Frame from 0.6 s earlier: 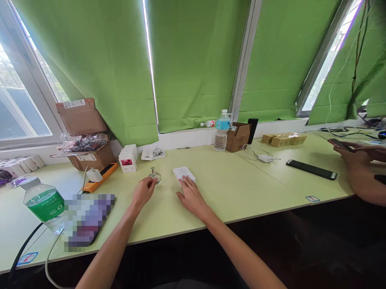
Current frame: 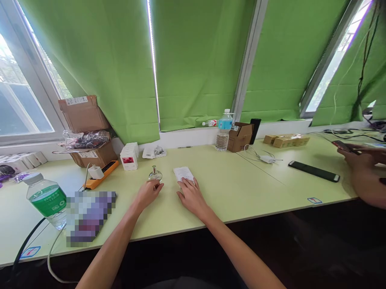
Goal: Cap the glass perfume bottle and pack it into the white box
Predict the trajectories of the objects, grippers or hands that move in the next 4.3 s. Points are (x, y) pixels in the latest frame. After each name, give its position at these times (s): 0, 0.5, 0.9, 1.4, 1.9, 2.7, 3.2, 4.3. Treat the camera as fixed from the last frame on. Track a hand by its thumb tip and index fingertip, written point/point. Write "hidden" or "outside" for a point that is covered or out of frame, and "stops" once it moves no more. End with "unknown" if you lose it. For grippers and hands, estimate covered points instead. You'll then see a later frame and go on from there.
white perfume box: (183, 175) (181, 181) (179, 184) (177, 185) stops
left hand: (164, 184)/(160, 192) (165, 185)/(162, 191) (169, 185)/(168, 183) (170, 188)/(171, 184) (169, 187)/(168, 180) stops
right hand: (179, 192)/(178, 183) (176, 192)/(173, 192) (182, 186)/(184, 176) (180, 188)/(181, 182) (180, 188)/(183, 173) (179, 188)/(180, 175) (180, 184)/(181, 173) (183, 185)/(182, 188)

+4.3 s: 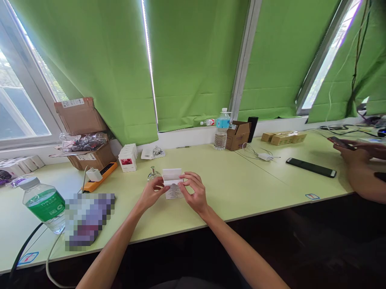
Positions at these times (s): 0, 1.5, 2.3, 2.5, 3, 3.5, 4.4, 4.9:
right hand: (182, 185)/(181, 188) (180, 186)/(176, 183) (180, 185)/(176, 182) (182, 184)/(177, 180) stops

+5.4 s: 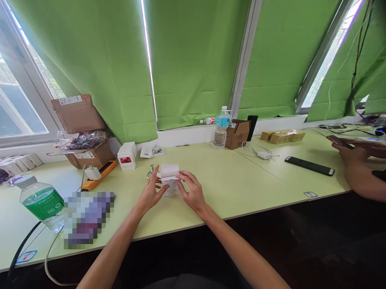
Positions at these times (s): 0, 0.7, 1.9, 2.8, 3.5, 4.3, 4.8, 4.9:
round glass perfume bottle with silver cap: (151, 172) (154, 174) (149, 172) (150, 178) (174, 189) (190, 177) (197, 172) (198, 171)
left hand: (168, 186)/(158, 166) (154, 175)/(157, 175) (151, 172)/(149, 170) (150, 179)/(148, 171) (169, 191)/(169, 181) (151, 179)/(147, 176) (175, 191)/(172, 184) (172, 191)/(171, 186)
right hand: (181, 182)/(177, 176) (182, 182)/(178, 175) (181, 182)/(178, 175) (185, 181)/(182, 172) (173, 196)/(170, 186) (187, 181)/(187, 177) (195, 174)/(194, 170) (196, 174)/(194, 170)

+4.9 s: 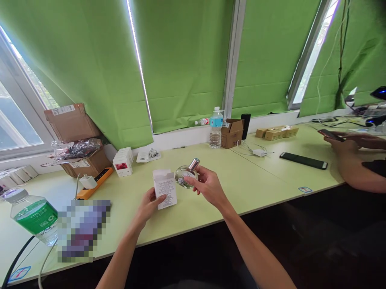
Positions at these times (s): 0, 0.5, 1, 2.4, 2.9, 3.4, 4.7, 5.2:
round glass perfume bottle with silver cap: (186, 175) (186, 175) (184, 175) (167, 194) (167, 195) (169, 196) (164, 201) (164, 202)
white perfume box: (165, 189) (159, 197) (163, 200) (158, 198) (158, 200) (159, 200) (160, 203) (160, 203)
left hand: (167, 196)/(166, 190) (156, 200)/(159, 191) (160, 208)/(162, 192) (161, 205)/(162, 197) (160, 206)/(162, 196) (161, 205)/(162, 197) (156, 207)/(159, 198) (157, 206)/(159, 198)
right hand: (187, 177)/(186, 173) (187, 177)/(187, 173) (185, 178)/(184, 174) (171, 202)/(167, 192) (171, 204)/(167, 193) (173, 203)/(169, 194) (172, 206)/(163, 200) (165, 210)/(165, 204)

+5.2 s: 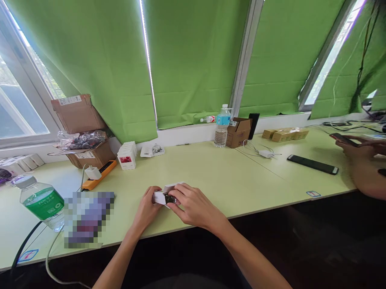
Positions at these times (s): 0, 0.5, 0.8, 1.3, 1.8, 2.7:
right hand: (171, 205)/(170, 199) (173, 200)/(170, 199) (174, 199)/(170, 200) (171, 203)/(169, 204) (169, 204)/(167, 204) (165, 210)/(165, 210)

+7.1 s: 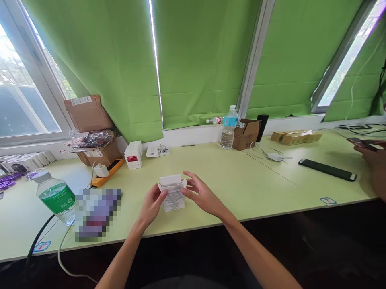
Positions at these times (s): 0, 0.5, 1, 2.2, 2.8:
right hand: (184, 190)/(184, 173) (180, 186)/(177, 186) (181, 185)/(178, 190) (180, 188)/(173, 189) (180, 187)/(172, 188)

